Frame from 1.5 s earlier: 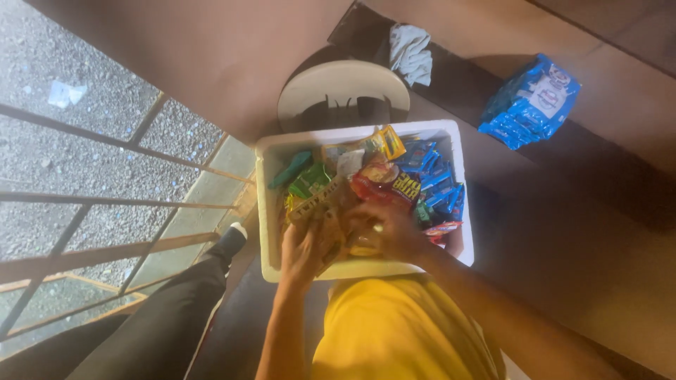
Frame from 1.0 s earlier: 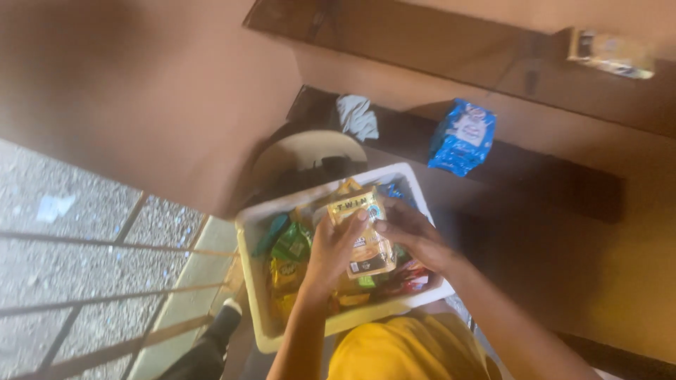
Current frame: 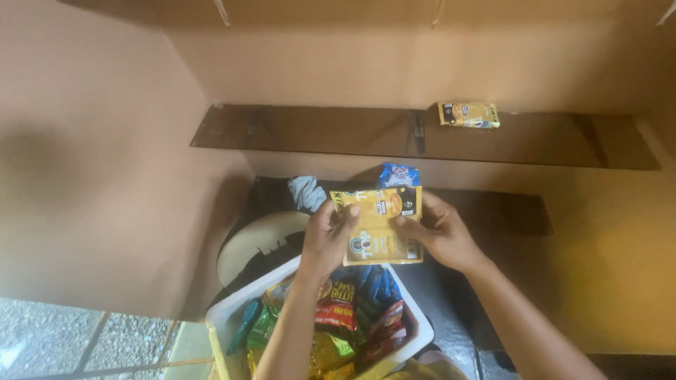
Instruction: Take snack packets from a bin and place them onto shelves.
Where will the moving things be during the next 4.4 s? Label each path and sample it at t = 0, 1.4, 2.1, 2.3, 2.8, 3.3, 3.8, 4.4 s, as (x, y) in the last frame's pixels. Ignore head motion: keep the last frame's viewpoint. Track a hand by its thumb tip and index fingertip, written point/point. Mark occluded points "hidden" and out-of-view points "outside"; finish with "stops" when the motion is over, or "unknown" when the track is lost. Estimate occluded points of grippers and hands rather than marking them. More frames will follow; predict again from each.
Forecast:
yellow twin-pack coffee sachet: (378, 224) (434, 166) (472, 120) (472, 120) (479, 118) (477, 115) (478, 114) (472, 100)
left hand: (357, 209)/(351, 222) (417, 183)/(393, 151) (456, 136)/(449, 117) (456, 137)/(449, 120) (463, 137)/(455, 115) (464, 137)/(453, 116) (464, 137)/(455, 115) (417, 173)/(412, 161)
right hand: (395, 222)/(390, 208) (454, 184)/(462, 154) (484, 131)/(489, 122) (483, 133)/(491, 122) (479, 140)/(494, 120) (479, 136)/(493, 119) (478, 137)/(489, 120) (437, 177)/(437, 160)

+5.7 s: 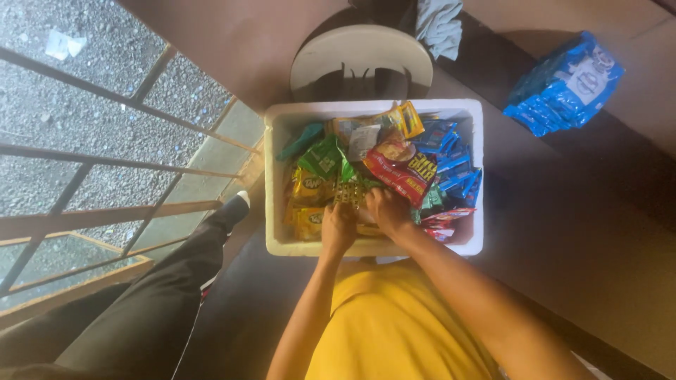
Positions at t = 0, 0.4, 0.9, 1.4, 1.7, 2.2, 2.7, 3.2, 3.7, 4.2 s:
yellow twin-pack coffee sachet: (356, 206) (350, 197) (354, 196) (530, 136) outside outside outside outside outside hidden
left hand: (351, 213)/(351, 210) (373, 218)/(352, 191) (353, 204)/(354, 179) (493, 116)/(462, 52) (641, 145)/(631, 110) outside outside outside outside unknown
right hand: (372, 200)/(373, 199) (365, 200)/(366, 200) (397, 184)/(392, 175) (556, 141)/(531, 124) (612, 178)/outside outside outside outside outside unknown

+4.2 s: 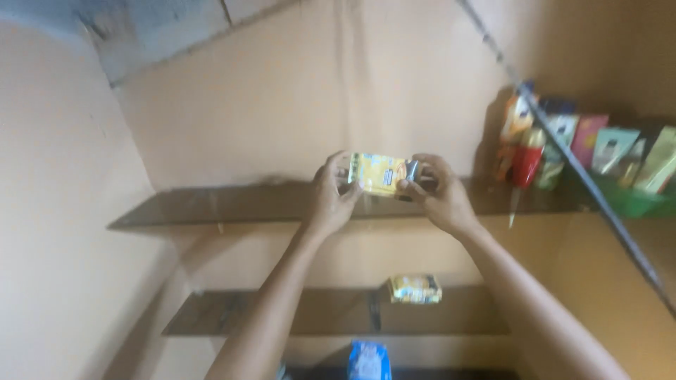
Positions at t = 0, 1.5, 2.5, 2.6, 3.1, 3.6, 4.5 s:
yellow twin-pack coffee sachet: (381, 174) (367, 168) hidden hidden hidden hidden hidden
left hand: (361, 182)/(346, 152) (365, 173)/(357, 171) (292, 374)/(291, 361) outside outside outside outside
right hand: (402, 179)/(416, 157) (383, 164)/(382, 160) (342, 359)/(333, 353) outside outside outside outside

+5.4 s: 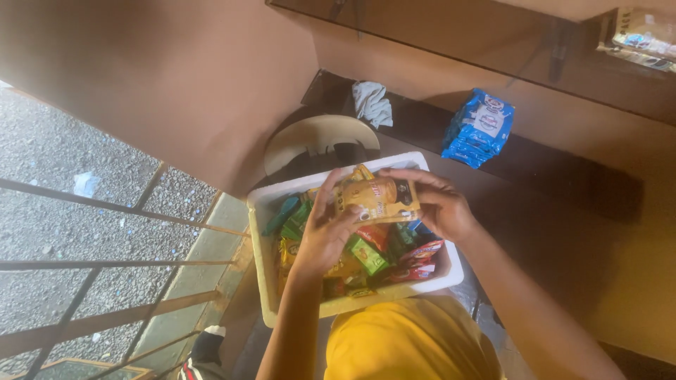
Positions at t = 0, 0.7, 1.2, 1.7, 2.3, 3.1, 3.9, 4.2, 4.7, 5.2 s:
yellow twin-pack coffee sachet: (376, 199) (406, 191) (600, 97) (653, 46) outside outside outside outside hidden hidden
folded yellow coffee sachets: (639, 56) (639, 56) (639, 56) (649, 71) (660, 86) outside outside outside hidden hidden
left hand: (354, 207)/(340, 171) (390, 197)/(376, 166) (570, 106)/(563, 49) (617, 55)/(608, 24) (656, 69)/(641, 47) outside outside outside outside outside
right hand: (412, 198)/(392, 173) (430, 197)/(434, 171) (624, 120)/(646, 105) (674, 68)/outside outside outside outside outside outside unknown

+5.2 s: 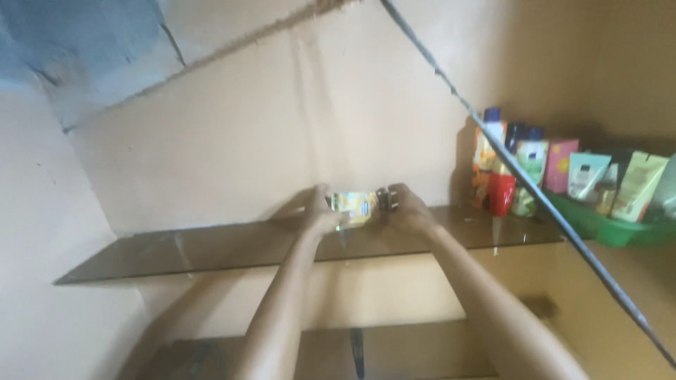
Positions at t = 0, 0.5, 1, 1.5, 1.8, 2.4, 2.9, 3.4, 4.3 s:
yellow twin-pack coffee sachet: (359, 207) (357, 202) (364, 212) (438, 254) (503, 316) (528, 354) (518, 353) (513, 351) hidden
left hand: (350, 217)/(329, 188) (347, 217)/(337, 195) (362, 223)/(348, 200) (435, 276)/(422, 232) (501, 327)/(488, 293) (522, 349)/(514, 327) (519, 348)/(496, 317) (513, 343)/(483, 312) outside
right hand: (374, 212)/(389, 192) (377, 211)/(383, 195) (376, 216)/(381, 201) (474, 266)/(462, 239) (531, 308)/(526, 288) (541, 341)/(541, 335) (541, 342)/(544, 338) (539, 340)/(542, 336) outside

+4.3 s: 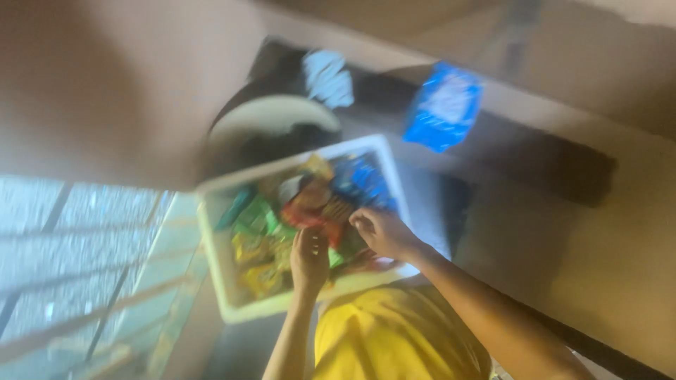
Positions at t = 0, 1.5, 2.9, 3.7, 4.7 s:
yellow twin-pack coffee sachet: hidden (261, 259) (288, 165) (310, 152) (312, 88)
left hand: (325, 234)/(323, 228) (256, 258)/(249, 242) (225, 157)/(264, 132) (285, 168)/(266, 118) (270, 52)/outside
right hand: (357, 226)/(352, 218) (279, 254)/(274, 240) (335, 151)/(331, 122) (353, 174)/(358, 133) (381, 117)/(328, 79)

